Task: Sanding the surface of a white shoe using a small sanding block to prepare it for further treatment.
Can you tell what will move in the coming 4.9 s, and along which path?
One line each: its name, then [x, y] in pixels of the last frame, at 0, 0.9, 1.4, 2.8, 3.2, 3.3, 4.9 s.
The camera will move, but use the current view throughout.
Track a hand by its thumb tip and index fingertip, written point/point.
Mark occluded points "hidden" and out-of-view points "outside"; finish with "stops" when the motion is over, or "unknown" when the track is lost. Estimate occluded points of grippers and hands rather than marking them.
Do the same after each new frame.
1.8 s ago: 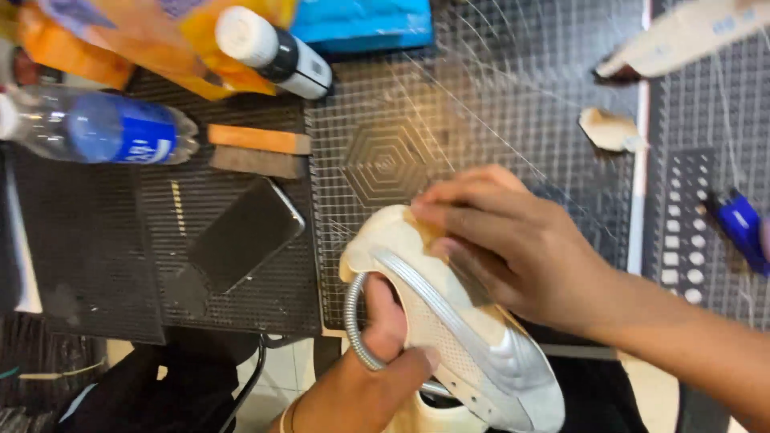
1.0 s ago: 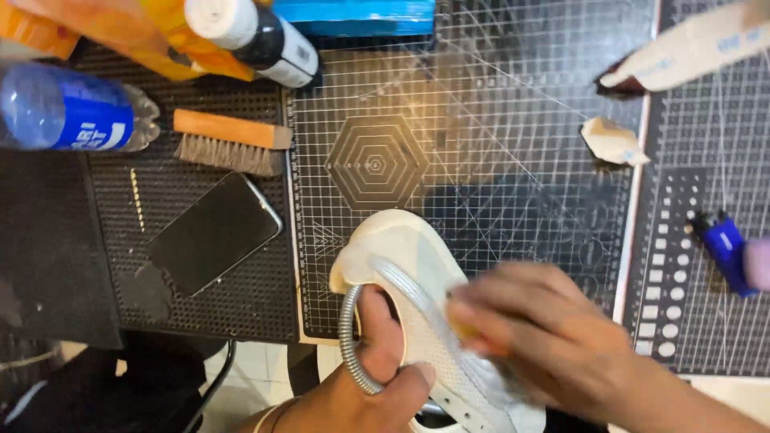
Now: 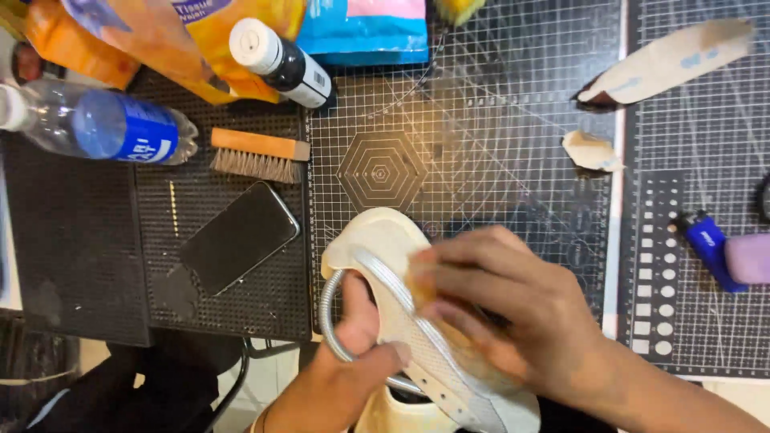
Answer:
white sneaker with grey stripe: [415, 327] [400, 298] [409, 286] [404, 331] [410, 323] [409, 316] [444, 328]
small tan sanding block: [421, 281] [457, 271] [447, 306] hidden hidden [427, 347] [453, 368]
left hand: [401, 345]/[366, 259] [389, 285]/[423, 225] [398, 279]/[424, 225] [395, 309]/[420, 245] [399, 305]/[428, 242] [397, 302]/[427, 244] [428, 321]/[441, 261]
right hand: [430, 309]/[418, 274] [461, 299]/[457, 256] [454, 317]/[450, 285] [479, 352]/[446, 318] [449, 318]/[443, 270] [443, 400]/[430, 336] [471, 414]/[459, 386]

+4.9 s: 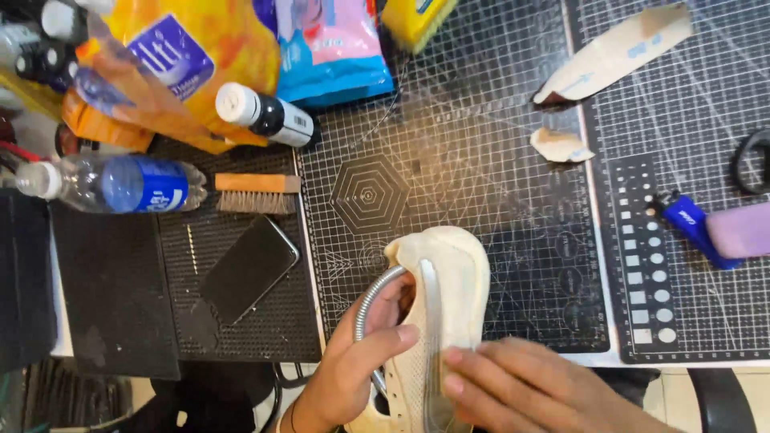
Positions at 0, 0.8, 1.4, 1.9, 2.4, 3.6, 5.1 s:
white sneaker with grey stripe: [431, 334] [436, 323] [434, 327] [445, 332] [444, 326] [444, 324] [418, 360]
small tan sanding block: [448, 373] hidden hidden hidden [465, 226] [475, 255] hidden
left hand: [412, 329]/[425, 272] [420, 341]/[413, 272] [415, 339]/[413, 268] [424, 341]/[414, 270] [428, 344]/[417, 264] [422, 341]/[420, 264] [394, 356]/[418, 271]
right hand: [471, 417]/[451, 389] [463, 317]/[460, 288] [462, 272]/[460, 247] [468, 247]/[464, 231] [471, 233]/[462, 224] [487, 279]/[466, 257] [440, 346]/[434, 318]

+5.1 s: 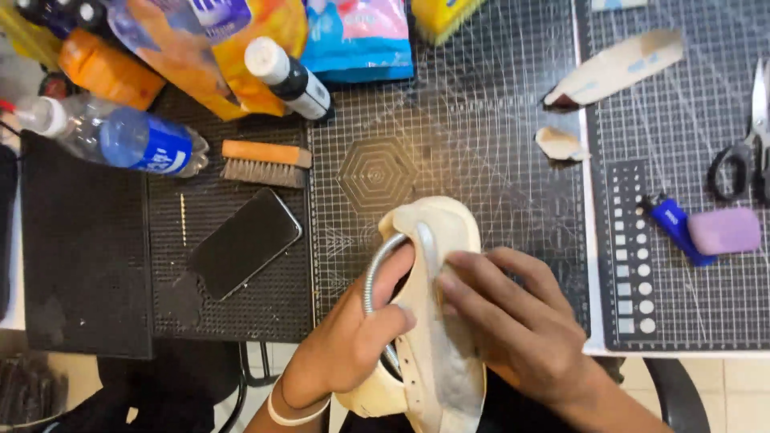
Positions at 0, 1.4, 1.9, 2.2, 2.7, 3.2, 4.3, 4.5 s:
white sneaker with grey stripe: [431, 319] [435, 292] [446, 331] [437, 309] [400, 287] [393, 252] [440, 228] [434, 226]
small tan sanding block: hidden hidden [653, 274] [672, 288] [563, 199] [548, 141] [519, 164] [486, 243]
left hand: [409, 312]/[436, 237] [413, 300]/[436, 228] [444, 301]/[474, 249] [487, 234]/[481, 226] [434, 211]/[458, 208] [411, 191]/[440, 202] [448, 194]/[430, 198] [446, 192]/[432, 201]
right hand: [452, 306]/[450, 278] [471, 277]/[454, 245] [707, 235]/[614, 235] [709, 269]/[633, 263] [571, 159]/[528, 145] [568, 125]/[529, 124] [503, 171]/[514, 151] [471, 239]/[474, 211]

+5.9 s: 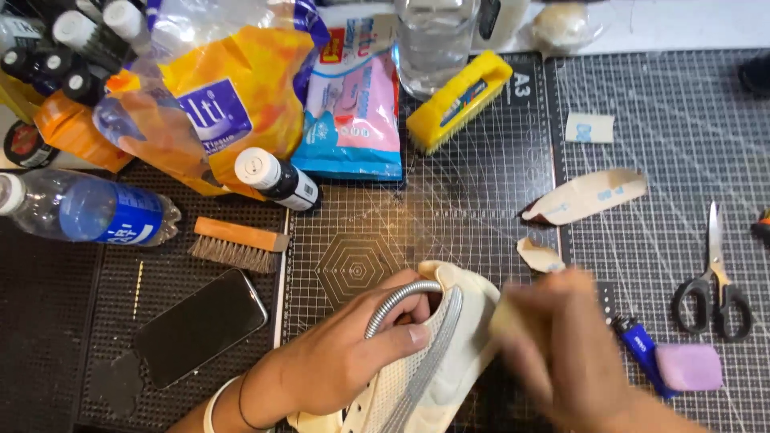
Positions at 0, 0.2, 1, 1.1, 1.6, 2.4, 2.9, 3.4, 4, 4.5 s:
white sneaker with grey stripe: [431, 358] [429, 356] [419, 356] [420, 360] [406, 377] [398, 375] [401, 379] [412, 365] [422, 358] [425, 350]
small tan sanding block: [513, 320] [485, 354] [503, 295] [503, 298] [505, 312] [423, 428] outside [489, 337] [444, 420] [508, 325]
left hand: [427, 329]/[405, 338] [423, 330]/[410, 336] [419, 327]/[407, 332] [419, 326]/[403, 331] [414, 330]/[393, 337] [405, 336]/[384, 340] [407, 337]/[380, 343] [416, 330]/[396, 338] stops
right hand: [500, 316]/[450, 290] [478, 364]/[497, 361] [496, 313]/[500, 259] [480, 323]/[490, 284] [484, 319]/[500, 295] outside/[430, 405] outside/[427, 429] [467, 349]/[499, 322] [461, 377]/[499, 347] [476, 337]/[527, 350]

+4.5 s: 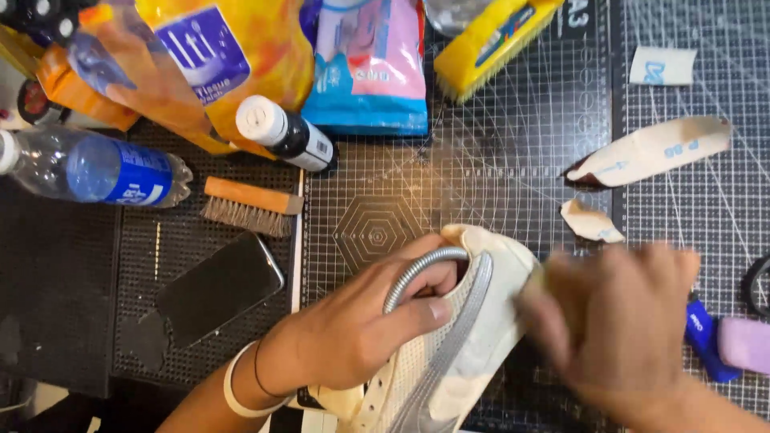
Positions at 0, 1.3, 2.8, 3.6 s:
white sneaker with grey stripe: [455, 331] [456, 336] [481, 350] [493, 340]
small tan sanding block: [547, 301] [476, 407] [495, 355] [487, 393]
left hand: [446, 309]/[420, 312] [437, 328]/[441, 307] [478, 311]/[434, 314] [483, 319]/[445, 320]
right hand: [510, 313]/[569, 328] [472, 372]/[504, 383] [481, 367]/[517, 377] [474, 407]/[519, 370]

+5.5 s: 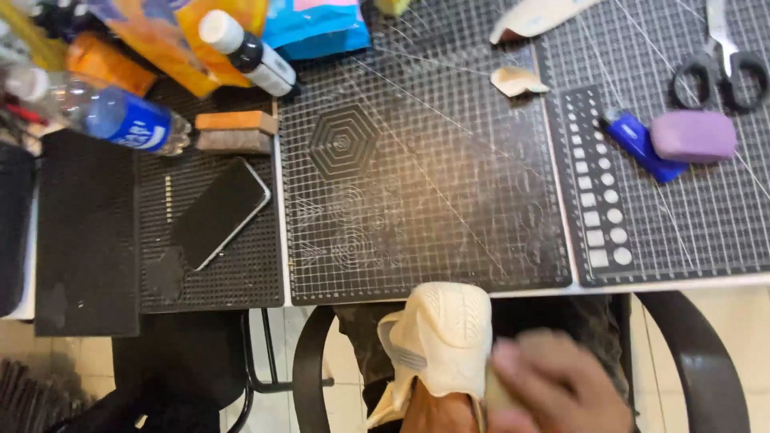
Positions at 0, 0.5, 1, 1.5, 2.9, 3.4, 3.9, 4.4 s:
white sneaker with grey stripe: hidden hidden [440, 347] [447, 363] [436, 197] [401, 148] [413, 110] [426, 112]
small tan sanding block: [500, 391] [482, 398] [513, 346] outside [546, 241] [528, 169] [513, 187] [514, 184]
right hand: [495, 402]/[499, 352] [483, 413]/[494, 367] [495, 341]/[508, 316] outside/[502, 407] [565, 231]/[548, 208] [547, 136]/[525, 149] [538, 159]/[516, 173] [536, 155]/[511, 181]

